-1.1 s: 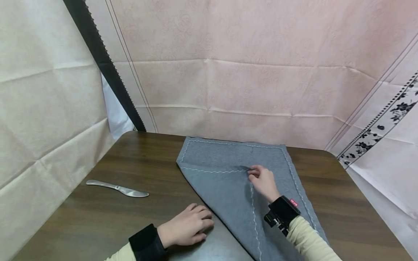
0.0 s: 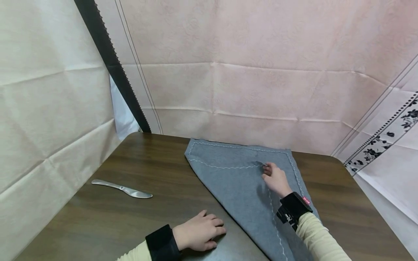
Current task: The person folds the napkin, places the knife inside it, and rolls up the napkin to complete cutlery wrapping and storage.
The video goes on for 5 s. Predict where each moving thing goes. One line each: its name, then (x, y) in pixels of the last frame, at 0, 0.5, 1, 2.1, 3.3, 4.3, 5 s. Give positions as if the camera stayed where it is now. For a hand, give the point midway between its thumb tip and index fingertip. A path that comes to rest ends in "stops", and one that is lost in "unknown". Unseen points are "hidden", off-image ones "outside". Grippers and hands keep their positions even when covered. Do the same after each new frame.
gray cloth napkin with white stitching: (256, 188) (258, 188) (258, 187) (262, 185) (268, 180) (270, 178) hidden
right hand: (264, 168) (268, 164) (271, 160) (280, 157) (287, 149) (290, 144) unknown

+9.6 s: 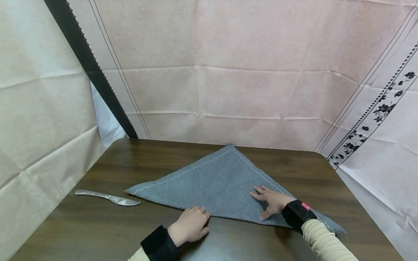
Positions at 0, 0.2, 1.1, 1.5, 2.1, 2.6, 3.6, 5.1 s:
gray cloth napkin with white stitching: (227, 190) (226, 191) (224, 194) (223, 195) (223, 200) (223, 203) stops
silver table knife: (107, 196) (107, 196) (107, 196) (107, 196) (107, 196) (107, 196) (107, 196) (95, 192)
left hand: (209, 225) (209, 228) (208, 233) (206, 236) (203, 243) (201, 246) (180, 227) (121, 202)

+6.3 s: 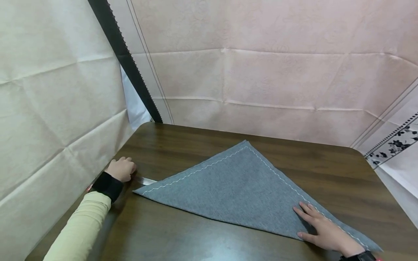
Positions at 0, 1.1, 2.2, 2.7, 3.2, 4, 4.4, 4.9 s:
silver table knife: (134, 177) (137, 164) (159, 164) (170, 166) (179, 169) (195, 176) (201, 178) (209, 182)
left hand: (128, 175) (136, 168) (159, 168) (170, 170) (179, 173) (192, 180) (199, 183) (206, 186)

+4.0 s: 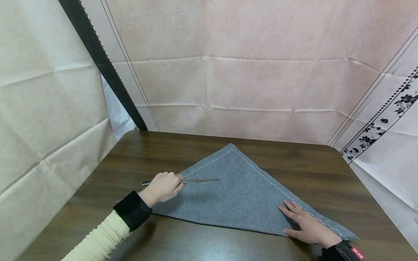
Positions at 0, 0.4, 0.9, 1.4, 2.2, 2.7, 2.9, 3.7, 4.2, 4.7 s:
silver table knife: (182, 181) (187, 184) (195, 187) (207, 189) (220, 198) (224, 210) (225, 211) (226, 213) (225, 215) (204, 212)
left hand: (179, 185) (185, 188) (193, 191) (204, 194) (217, 202) (221, 210) stops

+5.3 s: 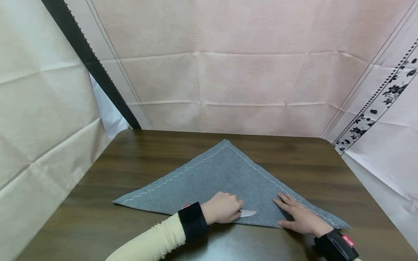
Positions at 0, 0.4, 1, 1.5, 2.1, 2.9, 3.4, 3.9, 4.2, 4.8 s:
left hand: (238, 212) (256, 218) (257, 219) (257, 218) (257, 219) (257, 219) (258, 218) (298, 206) (304, 202) (294, 200)
right hand: (273, 211) (285, 214) (313, 221) (327, 222) (338, 228) (336, 214) (326, 203) (313, 198) (306, 197) (298, 204)

